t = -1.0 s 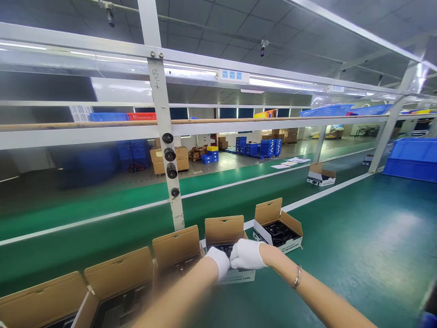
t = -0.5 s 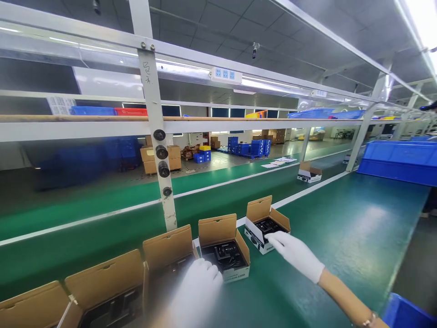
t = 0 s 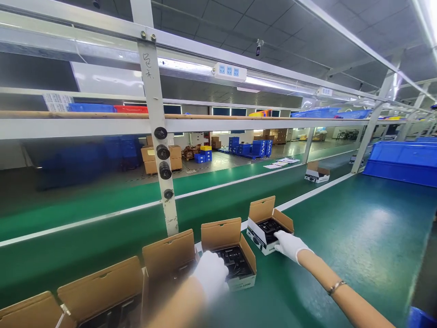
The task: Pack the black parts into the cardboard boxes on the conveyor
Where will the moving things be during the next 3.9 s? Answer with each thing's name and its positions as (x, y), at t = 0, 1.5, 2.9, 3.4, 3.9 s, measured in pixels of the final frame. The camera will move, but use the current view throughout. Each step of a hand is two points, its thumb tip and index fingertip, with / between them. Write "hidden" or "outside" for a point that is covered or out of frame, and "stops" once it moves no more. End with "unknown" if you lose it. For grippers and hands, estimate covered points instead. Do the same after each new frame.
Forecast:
open cardboard box with black tray: (270, 229) (281, 196) stops
black webcam with cable: (223, 266) (229, 265) (235, 308) hidden hidden
left hand: (230, 289)/(220, 277) (218, 272)/(216, 272) unknown
right hand: (278, 245)/(275, 239) (236, 273)/(236, 274) outside (169, 217)/(175, 212) (155, 214)/(165, 205)

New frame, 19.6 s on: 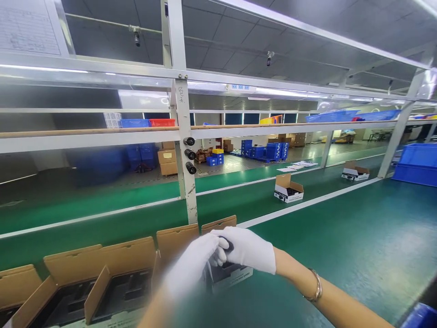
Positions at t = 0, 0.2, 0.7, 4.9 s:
black webcam with cable: (225, 246) (231, 234) (234, 255) hidden
left hand: (216, 240)/(223, 249) (215, 223)/(216, 228) (232, 257)/(232, 259) unknown
right hand: (226, 255)/(218, 243) (230, 236)/(222, 222) (241, 254)/(245, 252) outside

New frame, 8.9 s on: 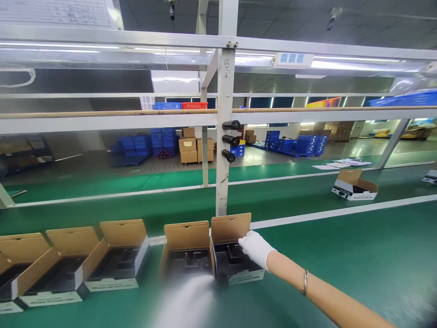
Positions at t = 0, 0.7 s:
left hand: (209, 288)/(212, 279) (256, 254)/(254, 232)
right hand: (248, 249)/(246, 248) (250, 240)/(241, 224)

